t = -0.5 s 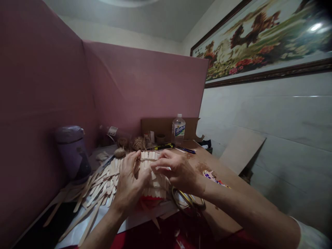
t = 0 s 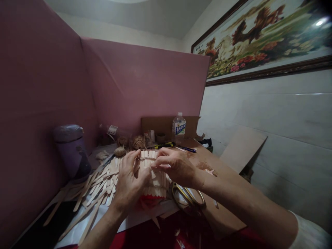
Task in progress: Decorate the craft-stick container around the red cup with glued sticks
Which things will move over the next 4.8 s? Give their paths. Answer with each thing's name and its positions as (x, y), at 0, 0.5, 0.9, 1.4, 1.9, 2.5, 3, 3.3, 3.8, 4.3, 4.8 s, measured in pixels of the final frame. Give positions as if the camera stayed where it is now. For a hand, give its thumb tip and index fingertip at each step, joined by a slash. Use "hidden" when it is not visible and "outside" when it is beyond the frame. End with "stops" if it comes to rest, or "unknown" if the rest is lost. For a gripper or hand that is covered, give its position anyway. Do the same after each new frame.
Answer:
craft-stick container with red base: (153, 176) (152, 177) (152, 177) (151, 178) (148, 180) (149, 179) (149, 179) (147, 179) (146, 178) (146, 177) (153, 172)
gold-handled scissors: (182, 192) (182, 192) (182, 192) (182, 192) (182, 192) (182, 192) (182, 192) (175, 185) (175, 182) (181, 158) (181, 160)
left hand: (146, 165)/(142, 152) (146, 166)/(142, 152) (146, 166)/(142, 152) (141, 163)/(142, 152) (140, 161)/(139, 153) (141, 160)/(138, 153) (139, 159)/(138, 153) (138, 160)/(136, 154) (134, 159)/(133, 154) (137, 158)/(134, 153) (154, 180)/(158, 173)
right hand: (156, 165)/(154, 169) (182, 164)/(181, 162) (195, 151)/(197, 151) (194, 153)/(190, 157) (159, 176)/(160, 159) (177, 154)/(173, 157) (175, 172)/(177, 176) (178, 187)/(179, 180) (178, 185)/(176, 177) (179, 166)/(178, 159) (178, 168)/(177, 160)

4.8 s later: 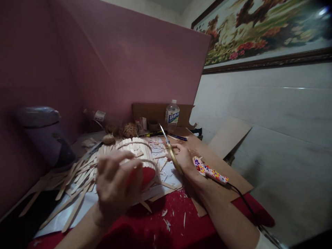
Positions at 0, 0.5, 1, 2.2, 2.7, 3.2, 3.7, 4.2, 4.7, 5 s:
gold-handled scissors: (171, 149) (177, 146) (179, 147) (201, 135) (195, 133) (172, 132) (169, 136) (172, 137) (172, 145) (173, 145)
short craft-stick piece: hidden hidden hidden (175, 144) (178, 136) (156, 124) (154, 126) (153, 128) (154, 132) (155, 132)
left hand: (142, 168)/(145, 162) (165, 196)/(169, 195) (165, 196)/(169, 198) (180, 149)/(179, 153) (185, 143)/(185, 148) (160, 129)/(154, 137) (160, 128)/(152, 136) (159, 131)/(152, 138) stops
right hand: (168, 155)/(168, 148) (165, 150)/(168, 146) (165, 149)/(168, 146) (176, 140)/(174, 142) (179, 142)/(174, 143) (174, 158)/(157, 152) (172, 168)/(154, 156) (174, 165)/(153, 159) (159, 166)/(152, 159) (155, 165)/(155, 161)

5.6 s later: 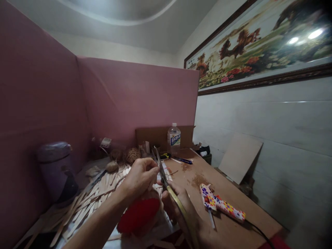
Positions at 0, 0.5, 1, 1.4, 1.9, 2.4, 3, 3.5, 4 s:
gold-handled scissors: (167, 186) (165, 187) (165, 188) (166, 185) (176, 179) (192, 170) (192, 170) (203, 167) (202, 167)
short craft-stick piece: (158, 165) (157, 168) (151, 159) (146, 152) (140, 143) hidden hidden hidden hidden
cut craft-stick piece: (182, 237) (182, 237) (182, 237) (182, 237) (182, 237) (182, 237) (185, 219) (186, 207) (191, 221)
left hand: (162, 167)/(160, 173) (159, 169)/(158, 175) (159, 170)/(157, 177) (158, 170)/(158, 176) (142, 151)/(141, 153) (154, 162)/(158, 155) (180, 230)/(183, 236) (188, 212)/(185, 211) (185, 220)/(186, 233)
right hand: (162, 192)/(155, 185) (154, 196)/(155, 185) (154, 196)/(155, 186) (157, 189)/(157, 188) (168, 181)/(166, 178) (188, 164)/(183, 168) (186, 163)/(184, 167) (206, 157)/(195, 161) (202, 157)/(195, 164)

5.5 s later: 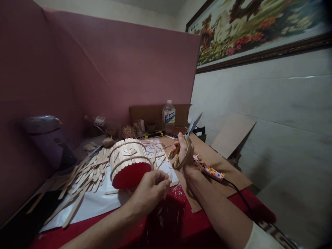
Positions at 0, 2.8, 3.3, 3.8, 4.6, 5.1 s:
narrow craft-stick piece: hidden hidden hidden (170, 138) (166, 151) (170, 161)
left hand: (172, 180)/(169, 186) (167, 163)/(167, 162) unknown

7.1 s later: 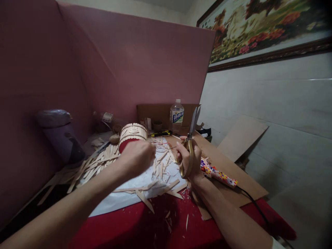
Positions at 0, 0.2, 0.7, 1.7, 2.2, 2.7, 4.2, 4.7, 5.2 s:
gold-handled scissors: (189, 140) (189, 140) (189, 141) (169, 148) (166, 147) (166, 149) (168, 152) stops
thin craft-stick sliver: hidden hidden (164, 157) (159, 124) (159, 128) (159, 131) (160, 134) stops
left hand: (151, 154)/(150, 159) (156, 183)/(152, 187) (167, 167)/(161, 169) (163, 127)/(160, 133) (163, 131)/(159, 136) (162, 134)/(159, 139) (164, 135)/(157, 139) stops
right hand: (178, 142)/(181, 139) (177, 142)/(180, 139) (177, 142)/(180, 139) (170, 147)/(161, 157) (167, 147)/(165, 163) (163, 148)/(165, 163) (162, 150)/(159, 152) (156, 154)/(158, 154) (155, 155)/(158, 154)

